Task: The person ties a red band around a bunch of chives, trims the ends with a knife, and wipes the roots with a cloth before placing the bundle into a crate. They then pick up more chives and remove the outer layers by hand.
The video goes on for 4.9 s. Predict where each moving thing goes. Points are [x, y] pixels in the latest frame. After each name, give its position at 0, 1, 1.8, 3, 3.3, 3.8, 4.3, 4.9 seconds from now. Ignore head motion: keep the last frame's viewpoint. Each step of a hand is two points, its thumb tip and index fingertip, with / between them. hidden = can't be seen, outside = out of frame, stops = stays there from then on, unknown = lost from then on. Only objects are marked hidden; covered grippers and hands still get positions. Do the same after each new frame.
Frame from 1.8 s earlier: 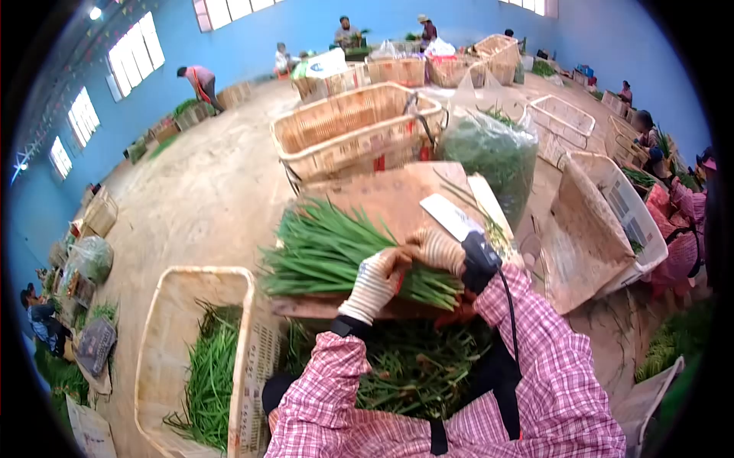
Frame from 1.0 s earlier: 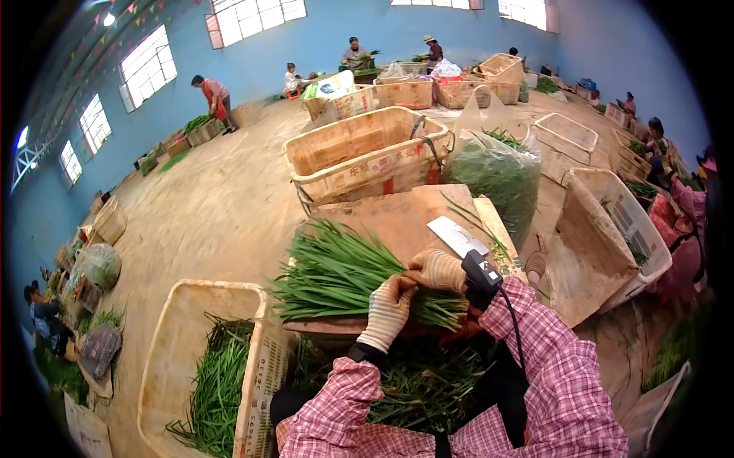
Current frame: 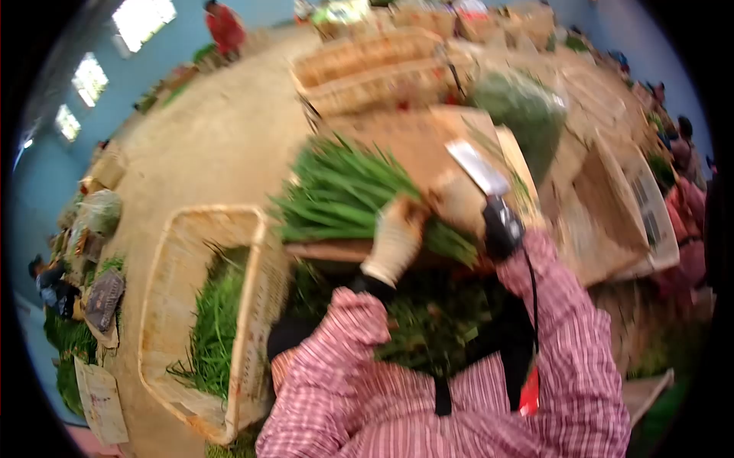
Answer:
bunch of green chives: [367, 206] [369, 207] [369, 202] [371, 205] [371, 202] [381, 205] [391, 210] [372, 205]
red tie band: hidden [416, 236] [417, 228] [418, 228] [418, 228] [429, 201] hidden hidden
cleaver with black handle: [481, 169] [481, 169] [481, 169] [481, 169] [481, 169] [481, 169] [481, 169] [499, 179]
left hand: [420, 208]/[416, 209] [415, 217]/[429, 178] [422, 191]/[421, 176] [421, 204]/[416, 190] [418, 197]/[422, 181] [432, 206]/[427, 187] [439, 249]/[466, 188] [425, 235]/[433, 182]
right hand: [422, 199]/[431, 203] [424, 203]/[422, 200] [427, 209]/[435, 206] [428, 200]/[431, 194] [430, 205]/[434, 200] [461, 188]/[456, 182] [517, 195]/[515, 186] [510, 210]/[511, 189]

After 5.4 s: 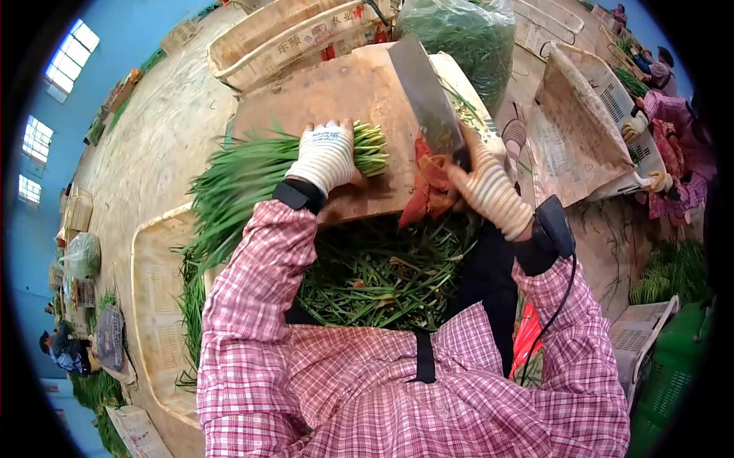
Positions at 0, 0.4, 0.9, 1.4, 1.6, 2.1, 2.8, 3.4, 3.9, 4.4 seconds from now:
bunch of green chives: [281, 169] [273, 176] [276, 174] [281, 175] [282, 171] [286, 174] [283, 173] [277, 146] stops
cleaver with black handle: [436, 109] [378, 163] [348, 150] [365, 138] [362, 129] [406, 90] [415, 96] [426, 97] [406, 116] [396, 97]
left hand: [359, 181]/[347, 125] [363, 174]/[346, 141] [364, 176]/[351, 146] [362, 178]/[351, 143] [365, 176]/[352, 140] [362, 187]/[353, 130] [344, 200]/[332, 121] [333, 156]/[326, 99] [331, 154]/[334, 110] [332, 158]/[334, 111]
right hand: [446, 164]/[450, 129] [400, 196]/[407, 183] [385, 179]/[395, 190] [407, 198]/[403, 193] [394, 182]/[390, 174] [405, 119]/[420, 113] [402, 126]/[395, 118] [434, 124]/[431, 92] [402, 157]/[399, 156] [392, 128]/[403, 128]

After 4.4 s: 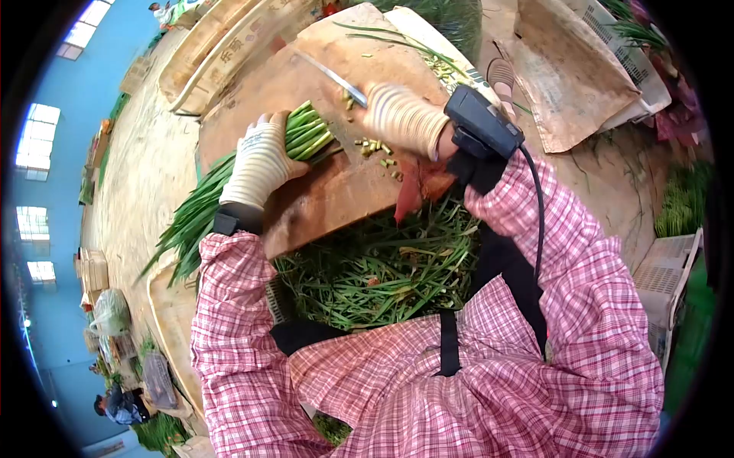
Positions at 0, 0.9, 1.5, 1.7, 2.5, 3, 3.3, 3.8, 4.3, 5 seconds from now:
bunch of green chives: [239, 177] [240, 209] [242, 215] [242, 219] [240, 214] [242, 212] [243, 202] [235, 196] [238, 188] [232, 189]
red tie band: hidden hidden hidden hidden hidden [269, 208] [270, 192] stops
reddish-brown cloth: [420, 181] [410, 137] [313, 131] [343, 143] [321, 165] [380, 105] [330, 130] [332, 115] [323, 113] [362, 119]
left hand: [301, 166]/[287, 114] [316, 207]/[277, 142] [316, 203]/[281, 153] [318, 206]/[282, 156] [311, 209]/[280, 146] [271, 197]/[281, 146] [269, 171]/[267, 137] [270, 148]/[261, 124] [291, 137]/[273, 113] [300, 170]/[272, 108]
right hand: [356, 115]/[370, 109] [424, 91]/[416, 87] [298, 144]/[290, 126] [326, 145]/[327, 139] [338, 172]/[300, 155] [384, 87]/[361, 70] [339, 147]/[316, 127] [336, 124]/[315, 107] [337, 114]/[319, 108] [351, 99]/[341, 83]

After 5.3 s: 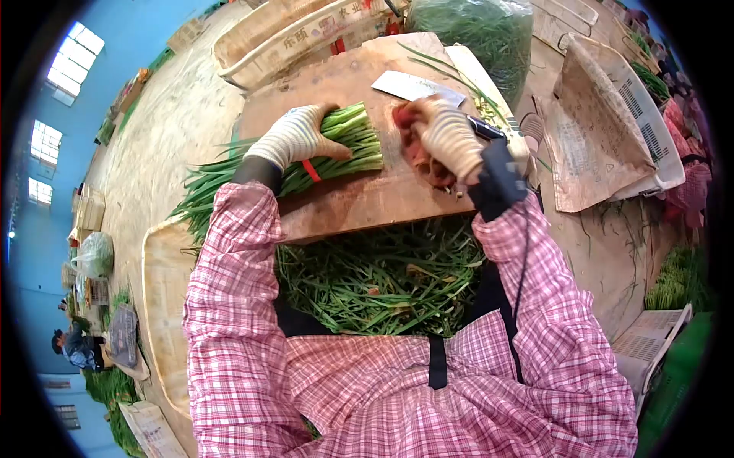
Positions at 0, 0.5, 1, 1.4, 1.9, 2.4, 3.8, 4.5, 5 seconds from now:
bunch of green chives: [279, 164] [272, 156] [276, 155] [280, 163] [285, 164] [279, 166] [269, 241] [287, 176] [293, 181]
red tie band: [310, 169] [312, 161] [314, 159] [313, 166] [314, 171] [320, 179] [311, 242] [315, 204] [322, 189]
reddish-brown cloth: [417, 143] [386, 150] [418, 138] [417, 131] [374, 124] [413, 123] [387, 180] stops
left hand: [343, 157]/[333, 102] [338, 155]/[334, 107] [335, 151]/[330, 100] [355, 120]/[344, 108] [347, 124]/[336, 94] [359, 147]/[337, 103] [289, 274]/[311, 239] [279, 188]/[296, 183] [314, 193]/[309, 183]
right hand: [423, 124]/[410, 112] [379, 154]/[359, 141] [418, 124]/[414, 104] [417, 119]/[399, 103] [385, 135]/[365, 122] [414, 124]/[411, 111] [350, 281]/[335, 205] [332, 264]/[341, 202] [329, 191]/[312, 177]

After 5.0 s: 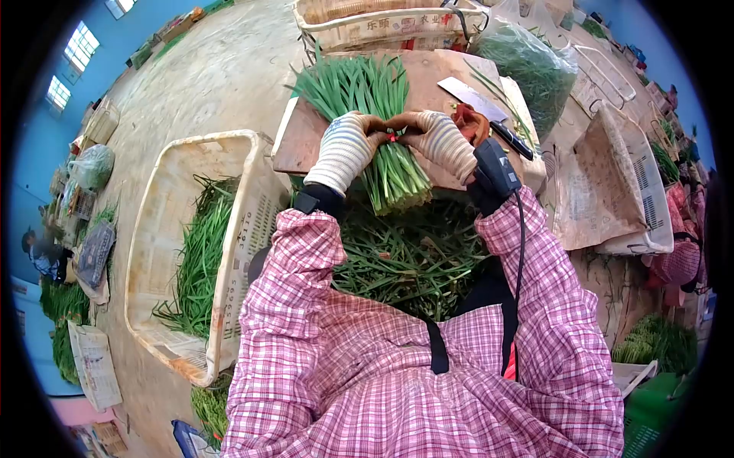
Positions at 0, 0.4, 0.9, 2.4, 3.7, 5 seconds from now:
bunch of green chives: [369, 120] [371, 119] [369, 121] [349, 125] [343, 135] [349, 130]
red tie band: [391, 135] [389, 137] [383, 138] [401, 132] [401, 131] [399, 153]
left hand: [384, 136]/[380, 128] [385, 134]/[376, 131] [364, 133]/[353, 112] [399, 125]/[395, 115] [410, 139]/[400, 103] [409, 130]/[404, 123]
right hand: [397, 138]/[387, 123] [392, 140]/[389, 128] [391, 136]/[392, 127] [407, 121]/[403, 108] [395, 115]/[398, 114] [416, 118]/[415, 116]

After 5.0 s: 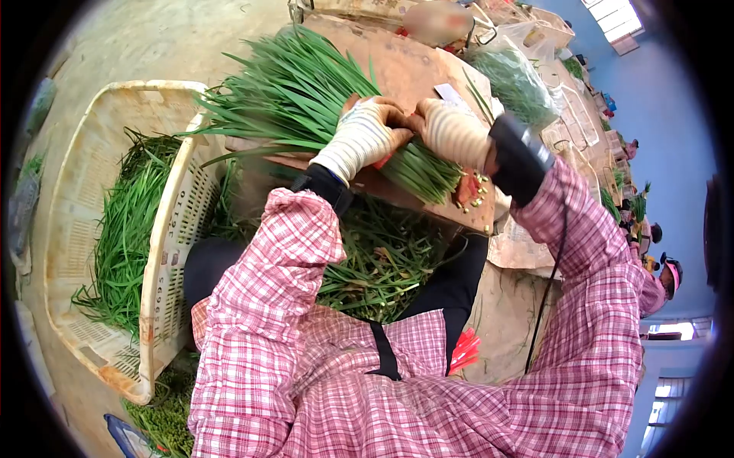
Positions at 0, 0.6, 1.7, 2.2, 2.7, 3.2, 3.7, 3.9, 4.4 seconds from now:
bunch of green chives: [333, 114] [340, 111] [368, 118] [381, 172] hidden outside hidden hidden hidden
red tie band: [384, 158] [387, 158] [403, 145] [411, 216] hidden outside hidden hidden hidden
left hand: [406, 137]/[400, 125] [407, 136]/[399, 127] [380, 77]/[360, 56] [352, 175]/[387, 165] unknown
right hand: [416, 125]/[414, 121] [419, 125]/[420, 118] [411, 196]/[438, 121] [458, 268]/[435, 260] [432, 267]/[391, 250] [391, 272]/[378, 267] [468, 314]/[452, 300] [539, 323]/[531, 313] [453, 388]/[452, 386]

